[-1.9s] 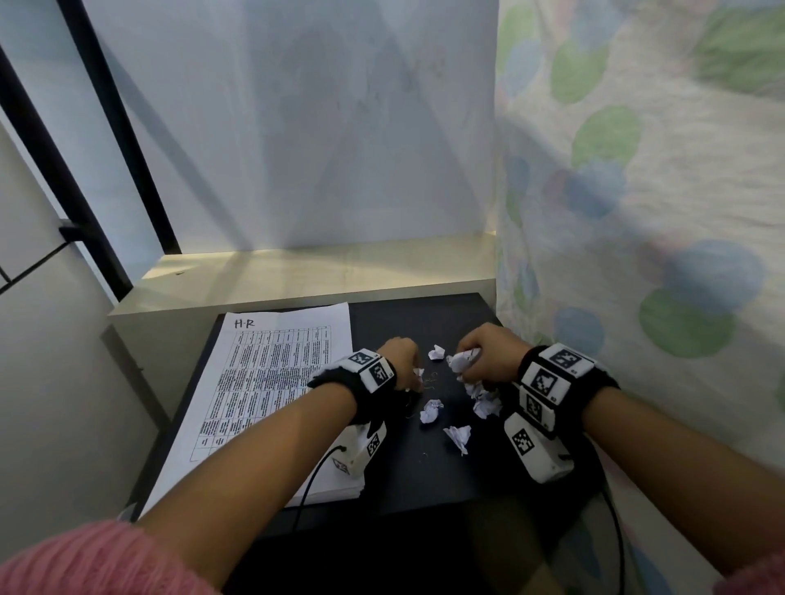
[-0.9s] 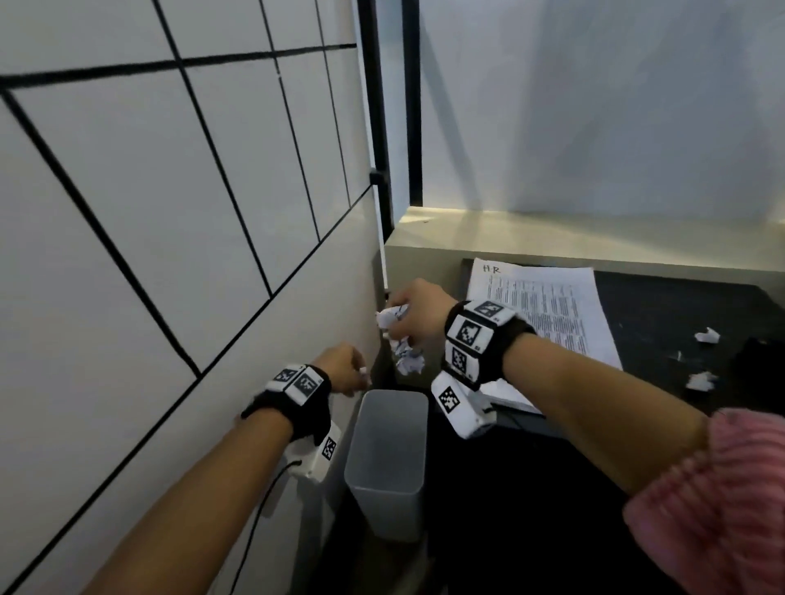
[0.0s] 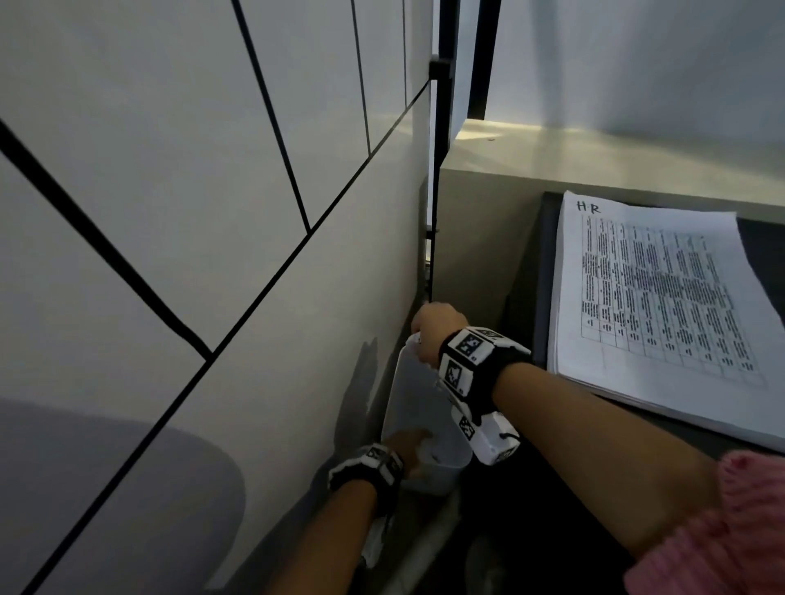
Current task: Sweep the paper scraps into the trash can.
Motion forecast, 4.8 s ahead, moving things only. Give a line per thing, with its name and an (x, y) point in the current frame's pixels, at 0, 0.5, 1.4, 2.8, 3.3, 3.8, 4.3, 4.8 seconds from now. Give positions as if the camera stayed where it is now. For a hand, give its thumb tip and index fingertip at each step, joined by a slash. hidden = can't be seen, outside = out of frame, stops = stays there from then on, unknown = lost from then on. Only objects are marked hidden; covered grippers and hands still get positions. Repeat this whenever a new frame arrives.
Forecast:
bunch of crumpled white paper scraps: (415, 341) (398, 406) hidden hidden hidden hidden hidden hidden
left hand: (419, 466)/(423, 433) (402, 532)/(404, 528) (398, 541)/(405, 518) outside outside outside/(781, 296) outside outside
right hand: (414, 338)/(419, 337) (398, 404)/(407, 406) (421, 425)/(405, 416) outside outside outside outside outside

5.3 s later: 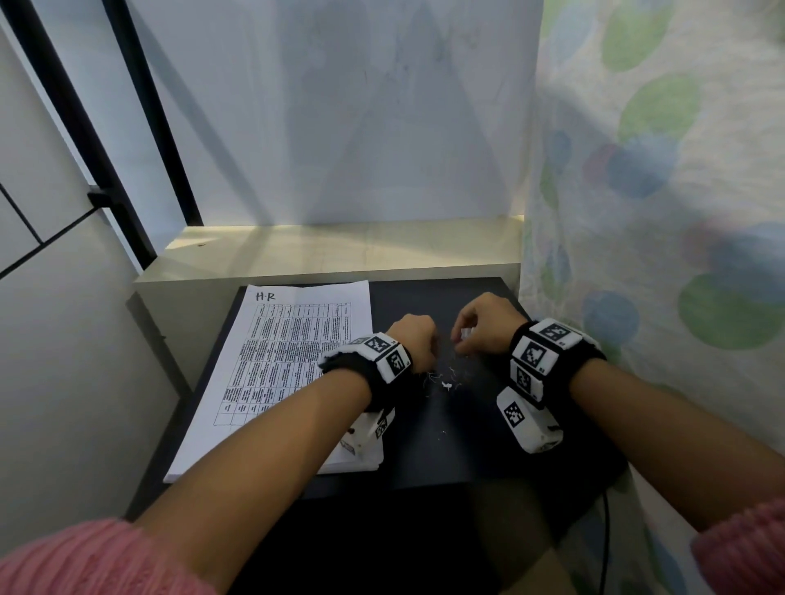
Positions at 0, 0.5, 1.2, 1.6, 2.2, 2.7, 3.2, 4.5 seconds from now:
small crumpled white paper scrap: (466, 332) (478, 338) (438, 354) (167, 464) hidden hidden hidden hidden
small crumpled white paper scrap: hidden hidden (359, 331) (87, 465) (28, 561) hidden hidden hidden
left hand: (432, 359)/(436, 354) (449, 372)/(449, 370) (359, 358)/(367, 357) (80, 493)/(95, 478) (21, 576)/(36, 569) outside outside/(136, 590) (409, 371)/(396, 330)
right hand: (459, 353)/(454, 345) (470, 360)/(469, 354) (428, 375)/(425, 367) (149, 495)/(154, 481) outside outside outside (455, 402)/(460, 367)

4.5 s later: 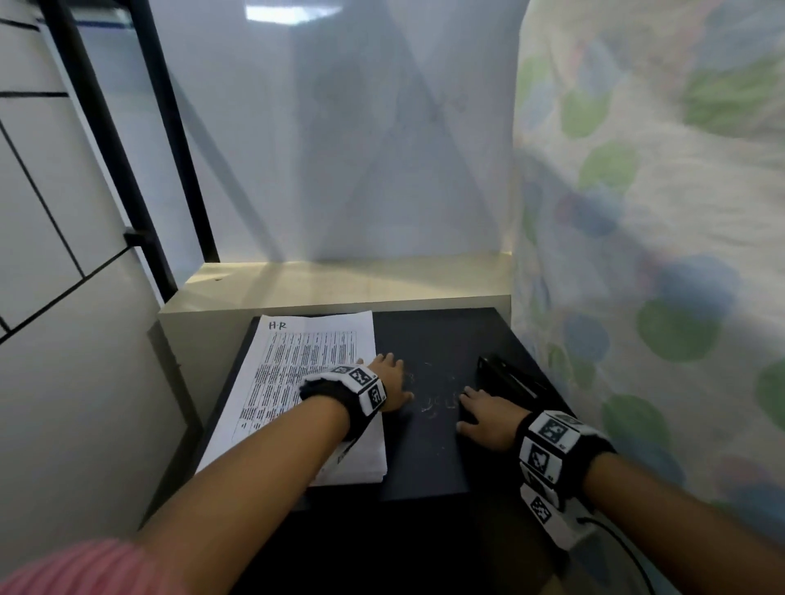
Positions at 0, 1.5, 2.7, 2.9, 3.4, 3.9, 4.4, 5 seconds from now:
bunch of loose metal staples: (434, 401) (434, 401) (435, 407) (437, 409) (435, 408) (437, 418) (446, 421) (477, 390)
left hand: (411, 392)/(399, 355) (437, 449)/(422, 417) (423, 405)/(421, 390) (403, 395)/(405, 378) (393, 385)/(403, 370) (407, 398)/(414, 378) (417, 410)/(423, 393) (444, 410)/(451, 401)
right hand: (454, 420)/(458, 388) (459, 421)/(440, 405) (447, 410)/(439, 395) (458, 415)/(451, 397) (431, 423)/(417, 394) (439, 415)/(430, 413) (445, 418)/(441, 416) (476, 388)/(476, 384)

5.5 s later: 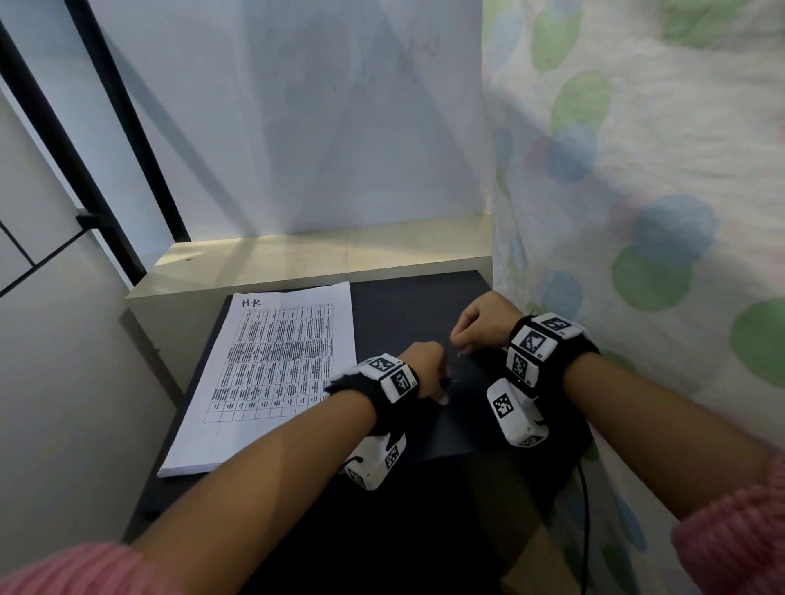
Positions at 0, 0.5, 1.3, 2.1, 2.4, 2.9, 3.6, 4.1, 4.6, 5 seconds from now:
bunch of loose metal staples: (459, 351) (464, 355) (459, 354) (87, 538) hidden hidden hidden hidden hidden hidden
left hand: (444, 399)/(443, 376) (438, 388)/(436, 375) (416, 357)/(412, 357) (4, 496)/outside outside outside outside outside (153, 443)/(162, 402) (395, 414)/(398, 384)
right hand: (456, 348)/(457, 346) (461, 353)/(461, 351) (453, 352)/(452, 350) (88, 530)/(82, 535) outside outside (179, 580)/(176, 582) outside (192, 482)/(179, 466) (450, 395)/(445, 372)

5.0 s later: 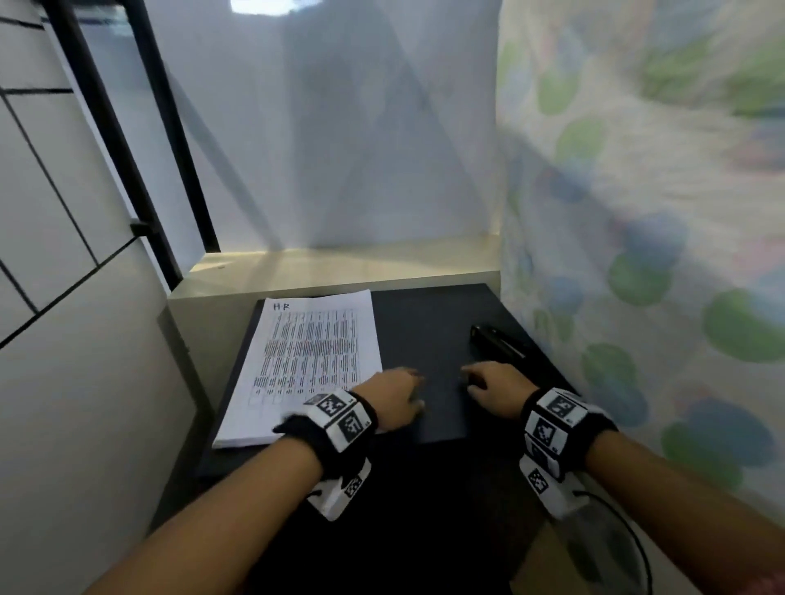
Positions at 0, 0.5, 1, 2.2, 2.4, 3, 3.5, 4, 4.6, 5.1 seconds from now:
left hand: (422, 398)/(422, 375) (425, 392)/(424, 388) (431, 388)/(426, 373) (452, 373)/(448, 373) (456, 374)/(451, 367) (480, 404)/(464, 380) (471, 370)/(464, 362) (451, 363)/(441, 363) (315, 370)/(311, 382) (82, 498)/(81, 509)
right hand: (468, 385)/(463, 367) (450, 381)/(439, 365) (462, 387)/(454, 387) (487, 373)/(480, 373) (487, 373)/(479, 373) (495, 373)/(488, 375) (503, 378)/(498, 378) (502, 374)/(498, 373) (416, 384)/(411, 384) (167, 502)/(149, 512)

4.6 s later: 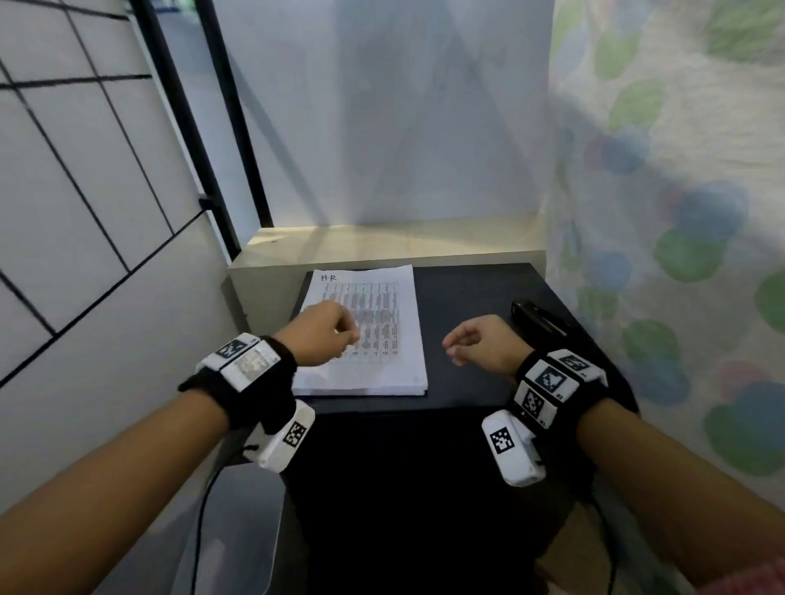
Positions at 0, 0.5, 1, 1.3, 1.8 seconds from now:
left hand: (358, 331)/(354, 342) (167, 422)/(166, 430) (175, 519)/(177, 526) (184, 528)/(196, 530) (208, 517)/(208, 527)
right hand: (452, 352)/(447, 350) (231, 434)/(218, 438) (218, 515)/(215, 518) (239, 512)/(236, 521) (251, 512)/(248, 510)

